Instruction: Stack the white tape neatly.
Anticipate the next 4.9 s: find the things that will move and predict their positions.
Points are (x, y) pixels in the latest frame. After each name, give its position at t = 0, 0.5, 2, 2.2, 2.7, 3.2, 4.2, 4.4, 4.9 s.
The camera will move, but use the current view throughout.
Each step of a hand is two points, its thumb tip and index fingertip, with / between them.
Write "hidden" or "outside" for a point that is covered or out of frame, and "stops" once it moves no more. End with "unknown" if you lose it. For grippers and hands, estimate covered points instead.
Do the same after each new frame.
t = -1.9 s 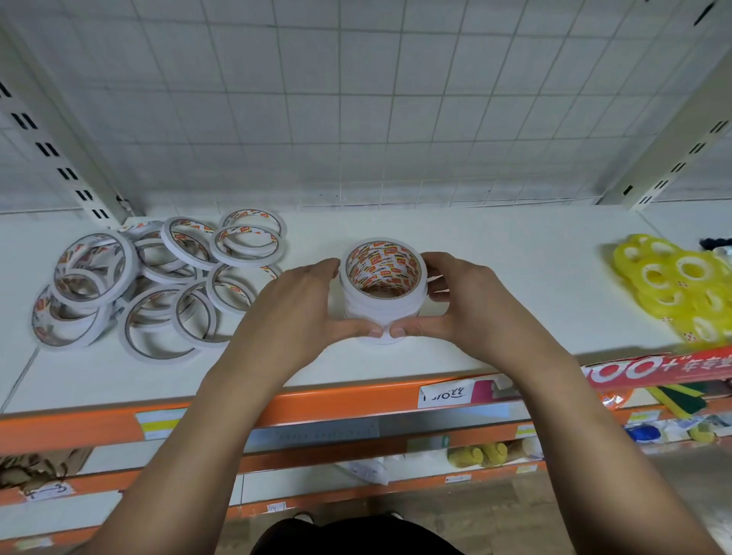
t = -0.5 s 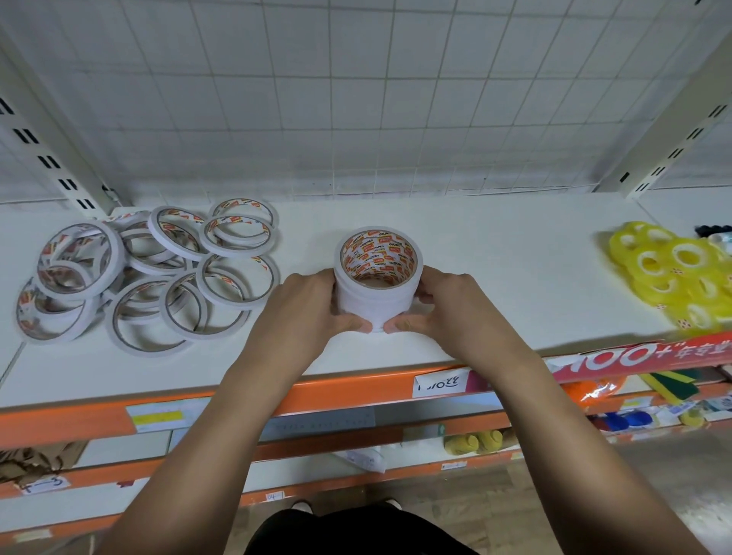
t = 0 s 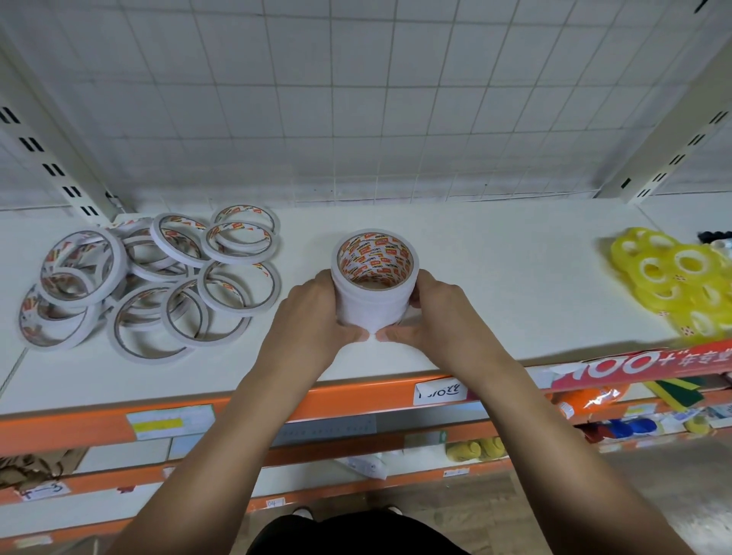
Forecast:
tall stack of white tape rolls: (374, 280) (376, 255) stops
white tape roll: (82, 267) (82, 267) (82, 267) (82, 267) (83, 258) (102, 252) (284, 235) (299, 237) (376, 215)
white tape roll: (239, 241) (239, 241) (239, 241) (239, 241) (239, 241) (234, 236) (371, 227) (374, 229) (380, 232)
left hand: (368, 335)/(341, 292) (365, 302)/(343, 269) (116, 320)/(103, 314) (107, 285)/(75, 265) (113, 272)/(100, 232) (127, 267)/(111, 232) (320, 251)/(291, 219) (334, 249)/(302, 217) (413, 227)/(382, 195)
right hand: (379, 336)/(396, 285) (378, 308)/(398, 262) (181, 294)/(187, 288) (171, 287)/(180, 285) (171, 251)/(225, 219) (186, 259)/(233, 218) (350, 263)/(381, 198) (353, 269)/(385, 200) (374, 280)/(422, 199)

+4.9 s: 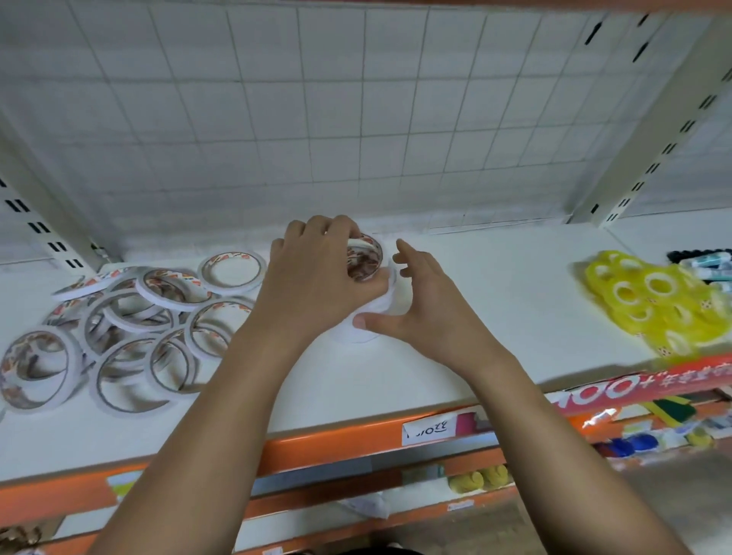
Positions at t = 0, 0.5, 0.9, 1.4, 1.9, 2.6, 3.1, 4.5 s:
left hand: (389, 270)/(359, 239) (375, 299)/(326, 228) (348, 310)/(316, 273) (358, 304)/(333, 277) (363, 308)/(330, 277) (355, 309)/(327, 286) (359, 323)/(329, 286) (364, 329)/(321, 260)
right hand: (355, 322)/(399, 239) (364, 318)/(388, 257) (369, 306)/(392, 261) (369, 308)/(382, 271) (366, 318)/(379, 276) (363, 320)/(378, 273) (360, 334)/(375, 282) (357, 336)/(381, 253)

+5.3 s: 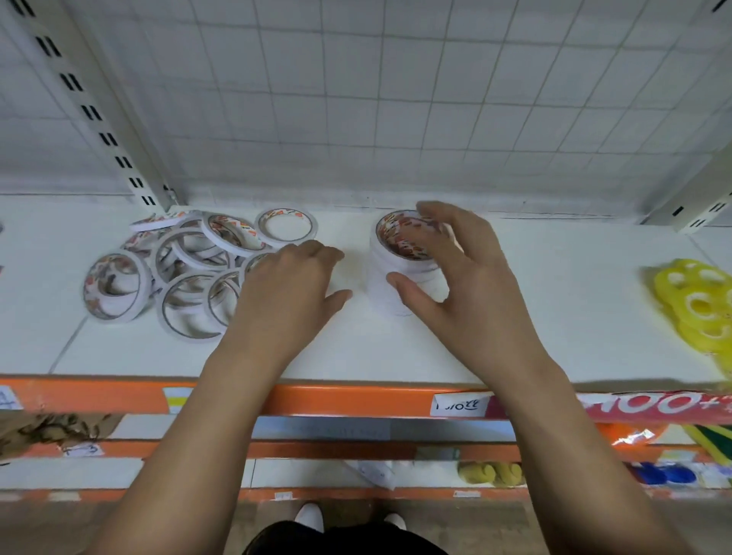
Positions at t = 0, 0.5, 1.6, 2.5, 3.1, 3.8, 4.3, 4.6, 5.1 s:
white tape roll: (265, 272) (265, 272) (289, 280) (402, 226) (414, 234) stops
white tape roll: (286, 225) (286, 225) (284, 225) (330, 184) (413, 217) (413, 222) (362, 238) (323, 306) (329, 319)
left hand: (349, 288)/(340, 248) (200, 331)/(185, 303) (302, 246)/(284, 217) (352, 212)/(335, 173) (435, 256)/(409, 199) (427, 262)/(411, 184) (380, 279)/(352, 186) (344, 346)/(327, 255) (356, 364)/(340, 264)
right hand: (397, 271)/(409, 227) (252, 312)/(253, 296) (252, 299)/(292, 256) (370, 249)/(412, 189) (392, 272)/(446, 201) (391, 280)/(426, 220) (386, 291)/(454, 214) (377, 323)/(460, 267) (391, 318)/(442, 279)

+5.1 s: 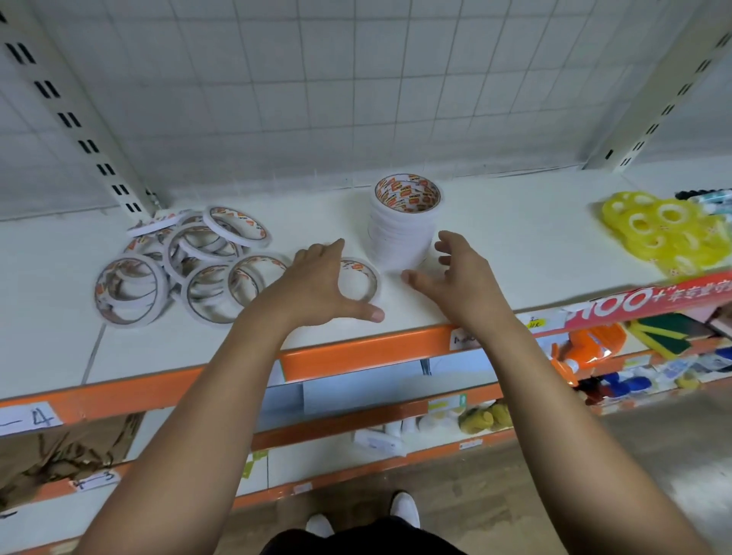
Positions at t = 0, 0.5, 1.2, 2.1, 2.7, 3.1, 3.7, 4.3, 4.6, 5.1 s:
tall stack of white tape rolls: (403, 222) (404, 222) (412, 223) (407, 219) (407, 219) (407, 219) (407, 219) (434, 227) (453, 234) (453, 234)
white tape roll: (407, 195) (406, 196) (413, 199) (411, 199) (411, 199) (411, 199) (411, 199) (437, 205) (457, 211) (459, 210)
white tape roll: (349, 283) (348, 284) (348, 284) (348, 284) (344, 293) (350, 297) (356, 300) stops
left hand: (381, 316)/(345, 236) (394, 272)/(375, 232) (414, 246)/(408, 194) (311, 259)/(303, 232) (303, 296)/(305, 263) (343, 325)/(339, 270) (379, 265)/(368, 230) (405, 269)/(393, 247) (425, 277)/(411, 246) (348, 270)/(339, 243)
right hand: (403, 273)/(438, 234) (402, 277)/(418, 237) (415, 242)/(422, 190) (345, 256)/(348, 209) (323, 332)/(324, 260) (358, 330)/(349, 275) (410, 282)/(427, 277) (427, 279)/(452, 246) (444, 287)/(469, 256) (378, 299)/(390, 275)

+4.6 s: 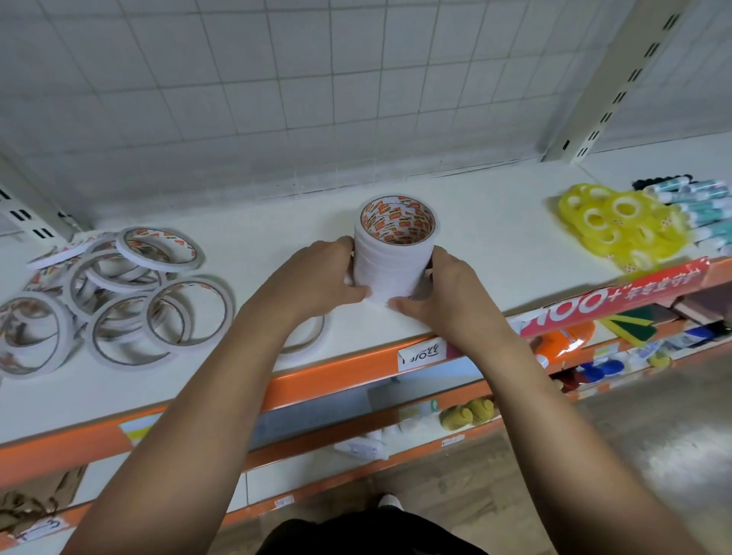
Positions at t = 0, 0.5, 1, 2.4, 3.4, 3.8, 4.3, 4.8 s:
white tape roll: (294, 331) (294, 331) (277, 324) (284, 333) (284, 333) (294, 335) (286, 332) (277, 325)
white tape roll: (188, 312) (188, 312) (188, 312) (279, 323) (283, 327) (292, 327) (285, 323) (276, 317)
white tape roll: (134, 330) (134, 330) (134, 330) (248, 306) (282, 318) (291, 318) (284, 315) (275, 308)
left hand: (369, 293)/(355, 259) (279, 294)/(271, 263) (234, 334)/(238, 309) (264, 335)/(232, 259) (286, 359)/(259, 287) (293, 365)/(264, 284) (286, 358)/(267, 299) (277, 355)/(252, 298)
right hand: (391, 303)/(418, 266) (310, 327)/(326, 297) (250, 358)/(274, 278) (266, 370)/(286, 270) (291, 359)/(290, 291) (301, 362)/(308, 296) (297, 358)/(299, 305) (285, 354)/(297, 280)

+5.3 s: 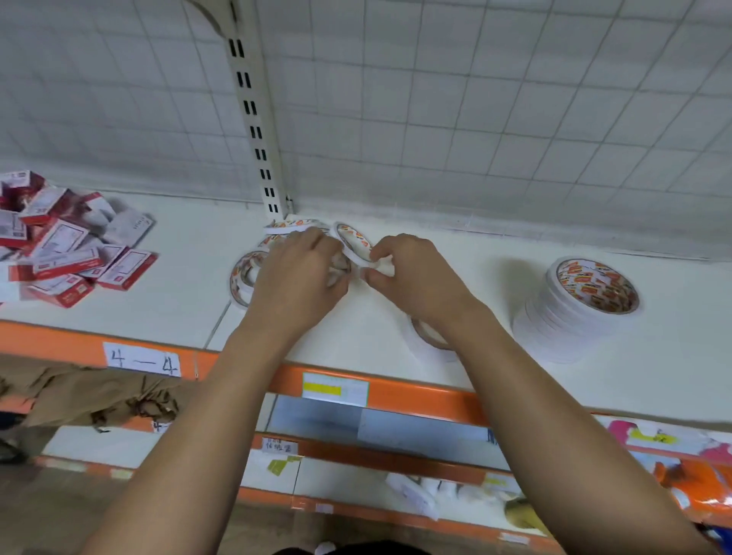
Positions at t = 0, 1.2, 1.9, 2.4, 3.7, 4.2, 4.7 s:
white tape roll: (357, 244) (452, 307) (446, 317) (456, 323) (444, 323) stops
white tape roll: (320, 263) (374, 286) (420, 300) (457, 314) (446, 315) stops
left hand: (343, 277)/(332, 256) (403, 312)/(365, 250) (445, 328)/(418, 261) (481, 346)/(457, 272) (452, 360)/(444, 307) (407, 354)/(415, 302) (299, 302)/(277, 266)
right hand: (363, 273)/(371, 257) (433, 339)/(458, 265) (426, 354)/(461, 274) (451, 361)/(460, 305) (456, 351)/(459, 316) (456, 337)/(483, 277) (319, 294)/(330, 262)

